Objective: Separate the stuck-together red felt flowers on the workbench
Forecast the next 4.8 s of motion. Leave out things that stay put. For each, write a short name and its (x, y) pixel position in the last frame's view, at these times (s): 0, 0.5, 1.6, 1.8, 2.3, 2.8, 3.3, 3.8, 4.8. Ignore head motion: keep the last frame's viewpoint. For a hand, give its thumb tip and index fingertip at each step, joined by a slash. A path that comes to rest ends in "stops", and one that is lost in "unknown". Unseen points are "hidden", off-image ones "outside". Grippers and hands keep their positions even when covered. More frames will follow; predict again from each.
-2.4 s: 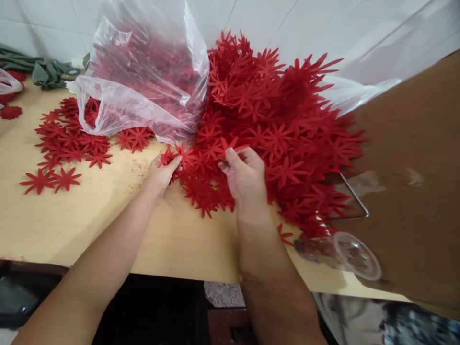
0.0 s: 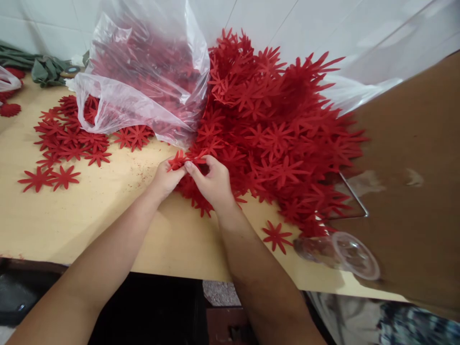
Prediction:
small stack of red felt flowers: (179, 161) (178, 160) (177, 160) (173, 157) (178, 159) (174, 158) (165, 156) (182, 167) (170, 160)
left hand: (194, 164)/(192, 161) (195, 164)/(193, 160) (192, 159)/(191, 158) (187, 156)/(187, 156) (189, 159)/(186, 159) (184, 158)/(183, 157) (178, 155)/(176, 155) (196, 165)/(195, 167) (152, 137)/(184, 147)
right hand: (186, 164)/(189, 164) (200, 158)/(199, 169) (187, 169)/(197, 178) (193, 162)/(195, 173) (212, 157)/(210, 155) (175, 181)/(186, 156) (198, 169)/(195, 165) (180, 189)/(192, 171) (175, 162)/(184, 138)

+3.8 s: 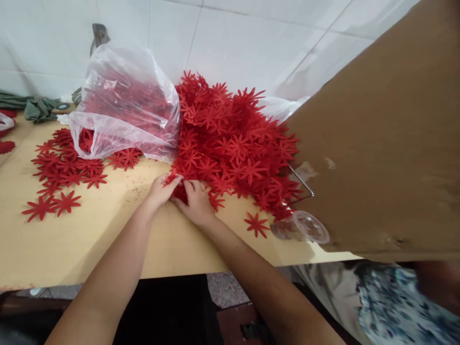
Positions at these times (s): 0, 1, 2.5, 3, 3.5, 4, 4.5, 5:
small stack of red felt flowers: (172, 179) (162, 175) hidden hidden hidden hidden hidden hidden
small stack of red felt flowers: hidden hidden (176, 172) (180, 181) (174, 171) (182, 169) stops
left hand: (184, 176)/(183, 178) (144, 158)/(171, 163) (171, 169)/(174, 168) (180, 182)/(180, 168) (178, 174)/(175, 167) (180, 172)/(180, 175) (182, 178)/(179, 179) (178, 175)/(176, 178)
right hand: (174, 198)/(181, 182) (167, 176)/(170, 156) (177, 172)/(180, 176) (204, 159)/(204, 163) (176, 173)/(178, 173) (184, 167)/(187, 171) (186, 163)/(188, 176) (203, 155)/(198, 164)

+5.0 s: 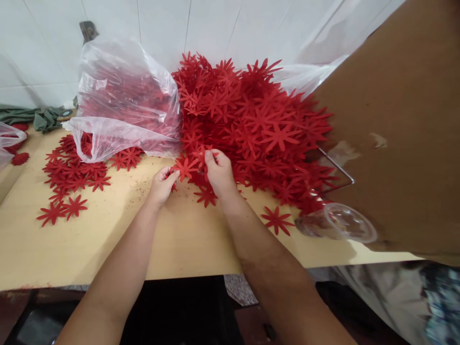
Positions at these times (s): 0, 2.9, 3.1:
translucent plastic bag: (127, 103) (127, 103) (126, 118)
left hand: (180, 172)/(178, 176) (185, 178)/(187, 179) (185, 180)/(187, 180)
right hand: (205, 148)/(202, 158) (122, 178)/(127, 168) (99, 77)/(109, 71)

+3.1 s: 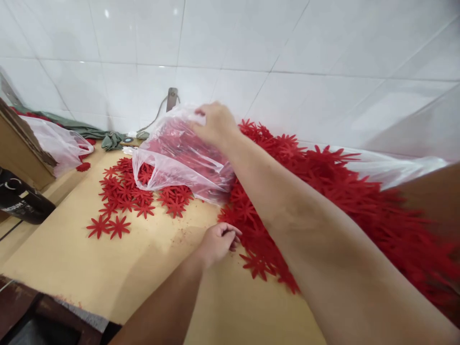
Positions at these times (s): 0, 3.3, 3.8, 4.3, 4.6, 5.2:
translucent plastic bag: (187, 155) (209, 169) (206, 123) (186, 132) (193, 136) (202, 135)
heap of stuck-together red felt flowers: (190, 160) (199, 189) (178, 175) (174, 181) (179, 187) (176, 184)
left hand: (237, 234)/(240, 235) (165, 206)/(181, 196) (169, 203)/(181, 195) (172, 203)/(189, 197) (174, 201)/(190, 193) (178, 199)/(191, 192)
right hand: (186, 124)/(193, 120) (243, 169)/(251, 175) (246, 84)/(240, 93) (207, 106)/(209, 111) (214, 129)/(213, 129) (227, 155)/(231, 156)

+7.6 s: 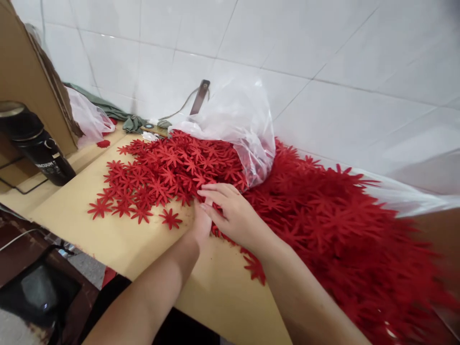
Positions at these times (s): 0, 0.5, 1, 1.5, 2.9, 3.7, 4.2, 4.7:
left hand: (208, 193)/(207, 188) (213, 225)/(204, 209) (124, 188)/(109, 178) (148, 179)/(138, 169) (133, 143)/(134, 143) (223, 201)/(232, 199) (199, 176)/(208, 176) (227, 198)/(234, 178)
right hand: (203, 204)/(195, 193) (210, 269)/(209, 244) (184, 269)/(190, 240) (142, 246)/(146, 220) (163, 217)/(170, 209) (220, 217)/(229, 215) (193, 192)/(196, 192) (232, 187)/(220, 188)

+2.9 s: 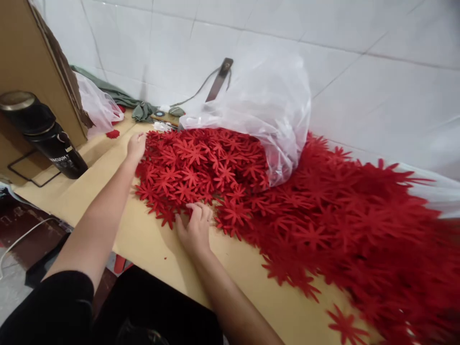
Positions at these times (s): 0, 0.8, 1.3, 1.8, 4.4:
heap of stuck-together red felt flowers: (198, 170) (202, 161) stops
left hand: (145, 135)/(146, 135) (248, 200)/(258, 198) (221, 173)/(230, 172) (254, 197)/(262, 176) (252, 182)/(280, 181)
right hand: (180, 215)/(187, 207) (240, 215)/(250, 213) (215, 191)/(218, 191) (259, 185)/(243, 185) (269, 190)/(269, 167)

